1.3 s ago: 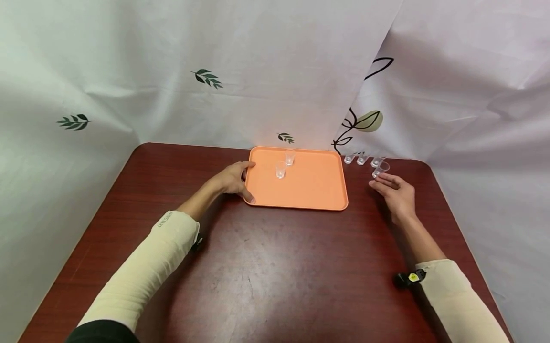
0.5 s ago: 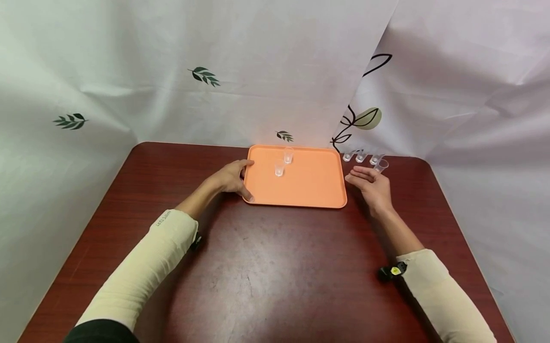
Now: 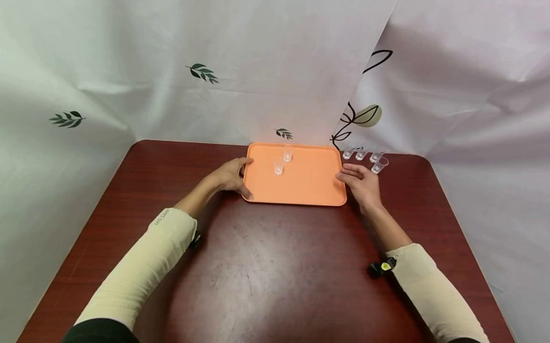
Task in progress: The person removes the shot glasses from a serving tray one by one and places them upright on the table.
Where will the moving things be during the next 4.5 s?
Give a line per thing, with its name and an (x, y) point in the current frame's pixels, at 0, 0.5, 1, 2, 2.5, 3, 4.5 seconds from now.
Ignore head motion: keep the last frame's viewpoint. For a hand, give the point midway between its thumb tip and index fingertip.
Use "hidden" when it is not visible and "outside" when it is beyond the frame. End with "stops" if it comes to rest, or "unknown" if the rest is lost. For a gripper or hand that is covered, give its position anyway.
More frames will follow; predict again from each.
clear shot glass: (279, 168) (279, 168) (279, 168) (279, 168) (280, 168) (288, 171) (345, 167)
right hand: (338, 169) (323, 168) (299, 169) (274, 164) (275, 167) (283, 168) (345, 162)

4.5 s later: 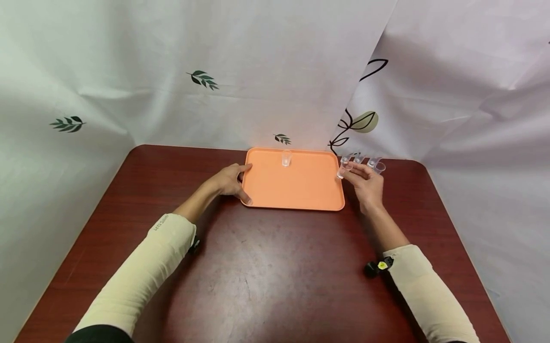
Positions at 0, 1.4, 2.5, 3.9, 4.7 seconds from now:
clear shot glass: (343, 171) (364, 170) hidden (365, 169) (365, 169)
clear shot glass: (286, 159) (286, 159) (286, 159) (287, 158) (298, 163)
right hand: (343, 167) (364, 167) (346, 170) (281, 153) (293, 159)

